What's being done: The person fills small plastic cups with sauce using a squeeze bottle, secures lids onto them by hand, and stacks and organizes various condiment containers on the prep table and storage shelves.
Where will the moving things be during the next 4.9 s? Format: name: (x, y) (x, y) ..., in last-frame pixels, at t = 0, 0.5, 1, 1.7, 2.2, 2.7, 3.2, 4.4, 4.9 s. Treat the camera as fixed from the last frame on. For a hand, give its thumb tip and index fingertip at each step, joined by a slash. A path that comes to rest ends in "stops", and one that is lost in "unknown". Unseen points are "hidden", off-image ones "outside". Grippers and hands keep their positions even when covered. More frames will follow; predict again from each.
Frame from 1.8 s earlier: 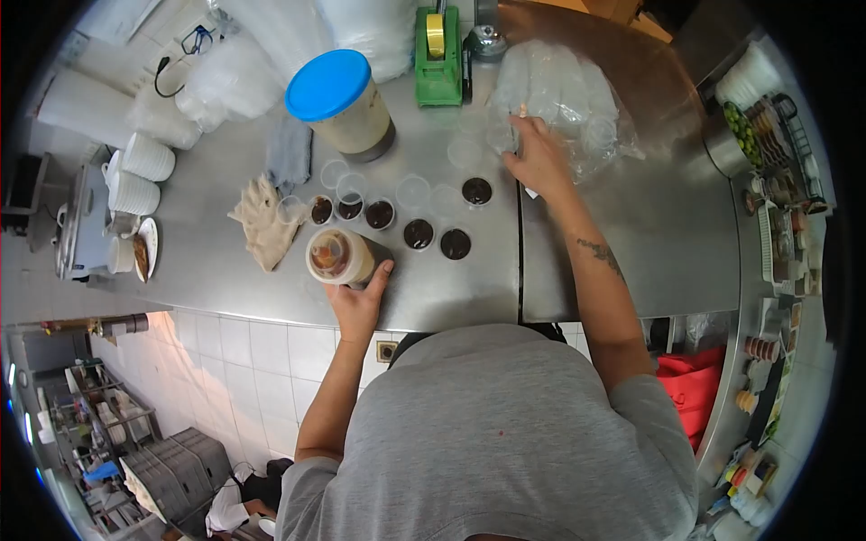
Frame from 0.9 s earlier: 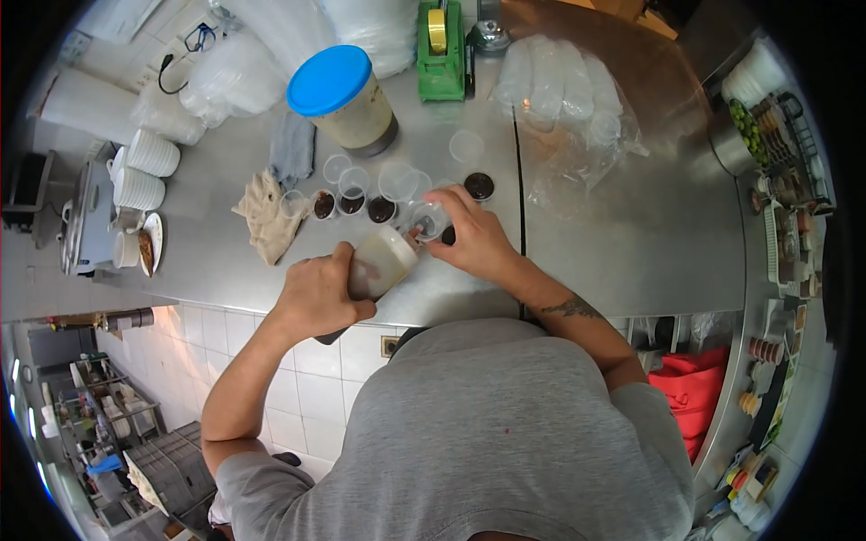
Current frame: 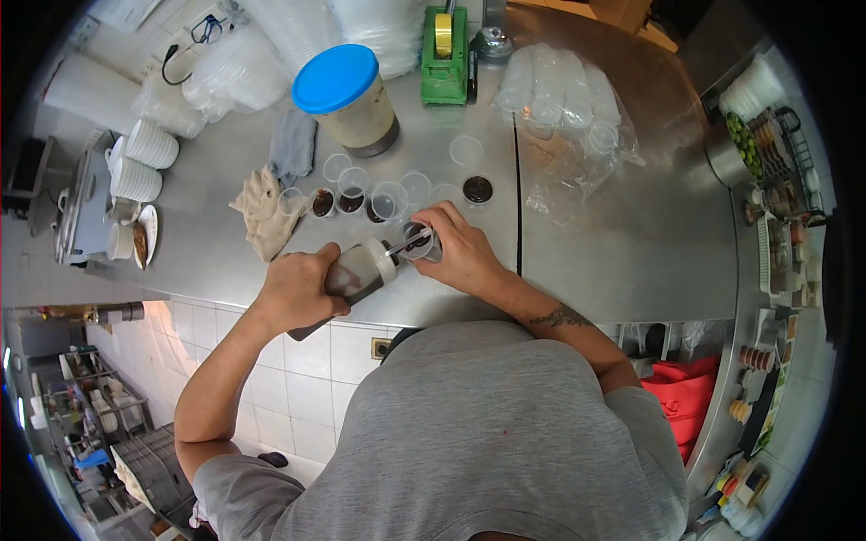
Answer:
squeeze bottle of dark sauce: (352, 277) (343, 280) (337, 281) (292, 119) (299, 121) stops
small clear lidded sauce cup: (421, 239) (412, 245) (393, 247) (515, 278) (510, 278) (510, 295) (504, 291) (504, 223) (504, 223)
small clear lidded sauce cup: (453, 239) (453, 239) (453, 239) (453, 239) (453, 239) (453, 239) (453, 239) (436, 299) (432, 296)
left hand: (344, 310)/(331, 271) (337, 312)/(323, 277) (334, 318)/(321, 280) (318, 121)/(278, 104) (481, 314)/(463, 269) (511, 305)/(488, 276) (500, 282)/(480, 288) (436, 306)/(427, 288) (442, 295)/(427, 291)
right hand: (418, 261)/(418, 219) (412, 265)/(412, 224) (393, 268)/(397, 225) (493, 302)/(526, 263) (558, 241)/(536, 239) (510, 275)/(510, 270) (503, 281)/(506, 275) (446, 285)/(446, 281) (443, 292)/(443, 285)

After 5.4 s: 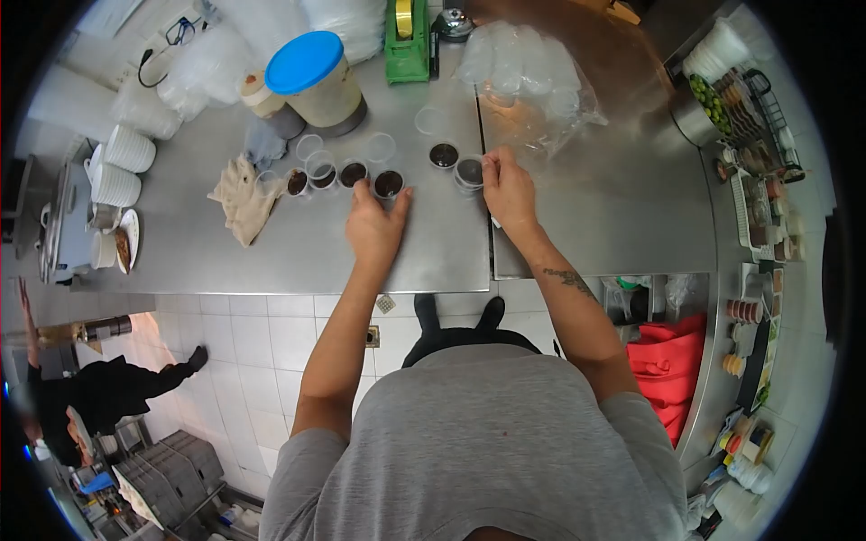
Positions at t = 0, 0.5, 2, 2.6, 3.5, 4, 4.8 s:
small clear lidded sauce cup: (388, 184) (418, 259) (462, 176) (478, 167) stops
small clear lidded sauce cup: (442, 156) (442, 156) (442, 155) (399, 215) (399, 239) (397, 239) (405, 233)
left hand: (407, 192)/(370, 184) (423, 279)/(409, 247) (433, 175)/(425, 138) (405, 234)/(397, 196) (397, 259)/(391, 221) (403, 233)/(394, 229) (396, 214)/(391, 221)
right hand: (485, 160)/(492, 161) (469, 211)/(455, 213) (476, 165)/(483, 166) (500, 157)/(503, 163) (410, 224)/(410, 218) (409, 234)/(408, 228) (413, 230)/(423, 218)

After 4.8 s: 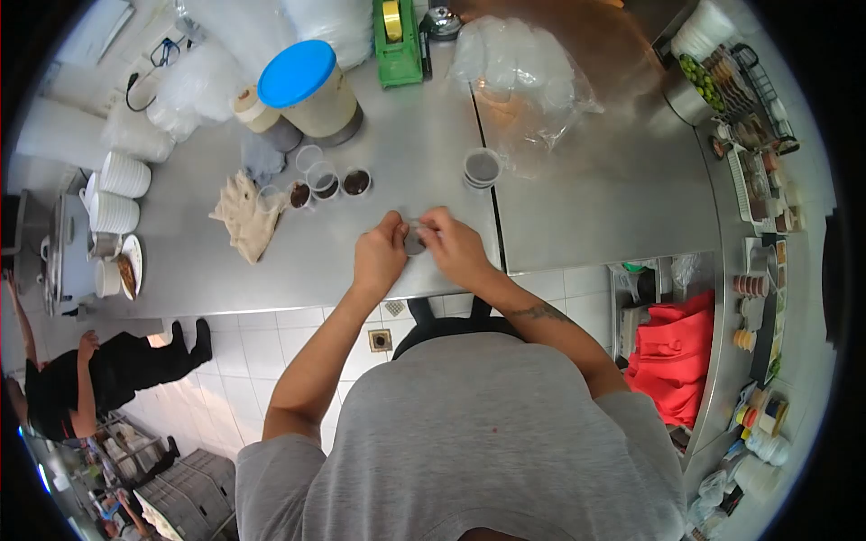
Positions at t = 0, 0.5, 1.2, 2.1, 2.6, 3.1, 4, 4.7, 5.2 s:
small clear lidded sauce cup: (414, 238) (464, 163) (426, 126) stops
small clear lidded sauce cup: (356, 183) (356, 183) (356, 183) (385, 245) (384, 247) (397, 218) (428, 117) stops
small clear lidded sauce cup: (325, 185) (325, 185) (325, 185) (325, 185) (325, 185) (325, 185) (385, 249) (384, 245) (404, 154)
left hand: (404, 220)/(399, 227) (457, 142)/(449, 144) (385, 202)/(362, 198) (392, 262)/(375, 225) (385, 242)/(372, 241) (337, 194)/(307, 189) (388, 265)/(375, 230) (382, 238)/(369, 237) (309, 202)/(280, 217)
right hand: (423, 234)/(432, 221) (447, 192)/(472, 154) (424, 183)/(433, 156) (389, 224)/(386, 216) (388, 235)/(387, 233) (406, 204)/(406, 202) (411, 200)/(402, 201) (387, 234)/(383, 230) (419, 139)/(422, 140)

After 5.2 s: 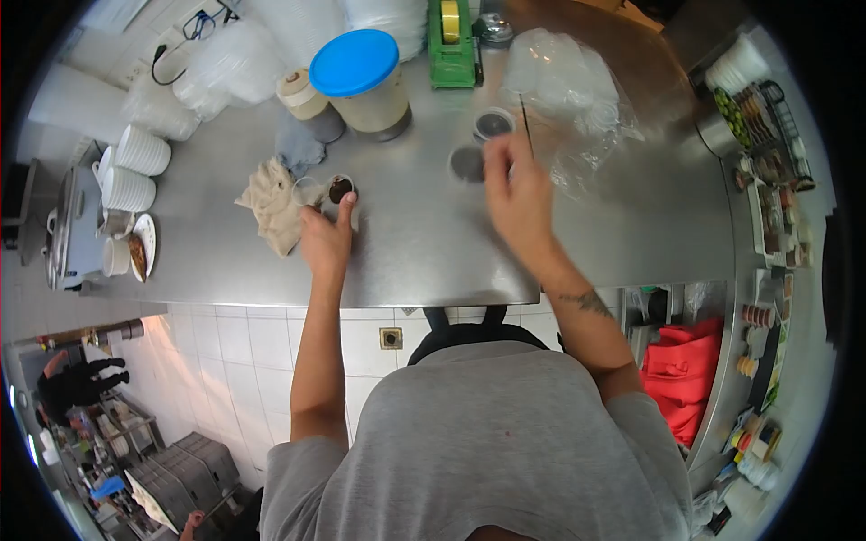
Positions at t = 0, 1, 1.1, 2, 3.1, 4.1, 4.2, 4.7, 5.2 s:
small clear lidded sauce cup: (468, 164) (498, 117) (498, 117) (498, 117) hidden hidden hidden hidden hidden
small clear lidded sauce cup: (340, 191) (430, 245) (429, 241) (427, 240) hidden hidden hidden hidden hidden
clear plastic bag of cups: (568, 95) (568, 95) (568, 95) (568, 95) (606, 97) stops
steel pot of limes: (723, 122) (723, 122) (723, 122) (723, 122) (723, 122) (708, 110) stops
small black dish of paste: hidden hidden hidden hidden (772, 213) (754, 251) (765, 262) (754, 264) (754, 264)
left hand: (353, 198)/(318, 211) (425, 266)/(429, 227) (427, 265)/(427, 227) (433, 235)/(426, 231) (718, 149)/(714, 141) (737, 138)/(741, 125) (752, 157)/(751, 141) (739, 149)/(733, 125) (741, 152)/(737, 129)
right hand: (491, 153)/(493, 153) (442, 226)/(441, 223) (441, 226)/(441, 222) (438, 238)/(438, 223) (725, 302)/(724, 301) (760, 254)/(761, 251) (770, 266)/(777, 262) (788, 148)/(789, 139) (770, 141)/(767, 128)

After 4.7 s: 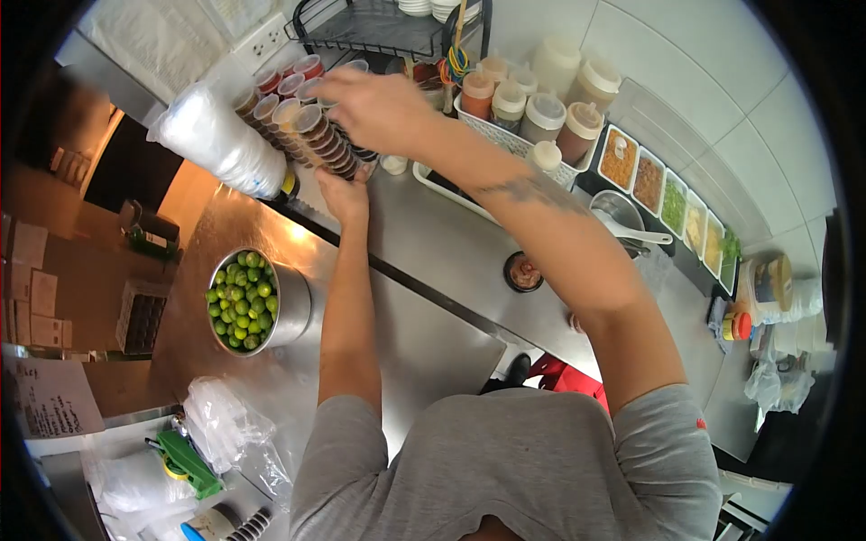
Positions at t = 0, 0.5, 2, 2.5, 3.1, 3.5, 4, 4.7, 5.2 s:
stack of brown sauce cups: (327, 142) (334, 148) (507, 202) stops
stack of dark sauce cups: (342, 119) (342, 119) (342, 119) (342, 119) (347, 124) (411, 216) (430, 217) (463, 219) (463, 219)
stack of dark sauce cups: (364, 99) (364, 99) (364, 99) (364, 99) (364, 99) (364, 99) (364, 99) (364, 109) (420, 199)
small cup of white sauce: (394, 164) (394, 164) (396, 162) (430, 169) stops
left hand: (364, 168)/(325, 166) (368, 169)/(329, 165) (402, 167)/(386, 155) (403, 158)/(392, 138) (380, 151)/(349, 151) (428, 223)/(403, 209) (422, 242)/(420, 217) (393, 136)/(355, 123) (447, 237)/(424, 208)
right hand: (332, 114)/(317, 97) (335, 134)/(314, 129) (399, 88)/(395, 83) (364, 78)/(350, 75) (358, 99)/(344, 100) (414, 177)/(412, 171) (458, 206)/(449, 203) (370, 86)/(359, 80) (435, 173)/(428, 165)

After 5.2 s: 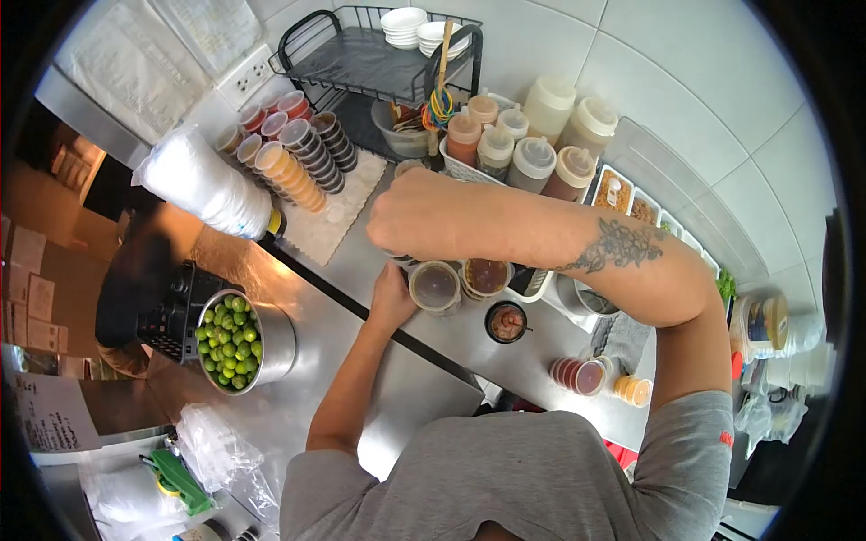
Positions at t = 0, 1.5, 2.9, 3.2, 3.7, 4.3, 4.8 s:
stack of dark sauce cups: (399, 254) (420, 237) stops
stack of dark sauce cups: (313, 156) (317, 159) (314, 158) (353, 201) (383, 205) (387, 191) (387, 191)
stack of dark sauce cups: (334, 141) (334, 141) (334, 141) (334, 141) (334, 141) (344, 132) (358, 208)
left hand: (429, 286)/(406, 256) (325, 196)/(296, 199) (345, 182)/(319, 185) (382, 223)/(358, 219) (349, 198)/(335, 188) (358, 162)/(327, 158) (354, 215)/(323, 210)
right hand: (408, 240)/(401, 232) (323, 140)/(311, 137) (324, 143)/(309, 142) (348, 179)/(345, 177) (393, 192)/(391, 186) (401, 186)/(387, 176) (436, 179)/(418, 163)

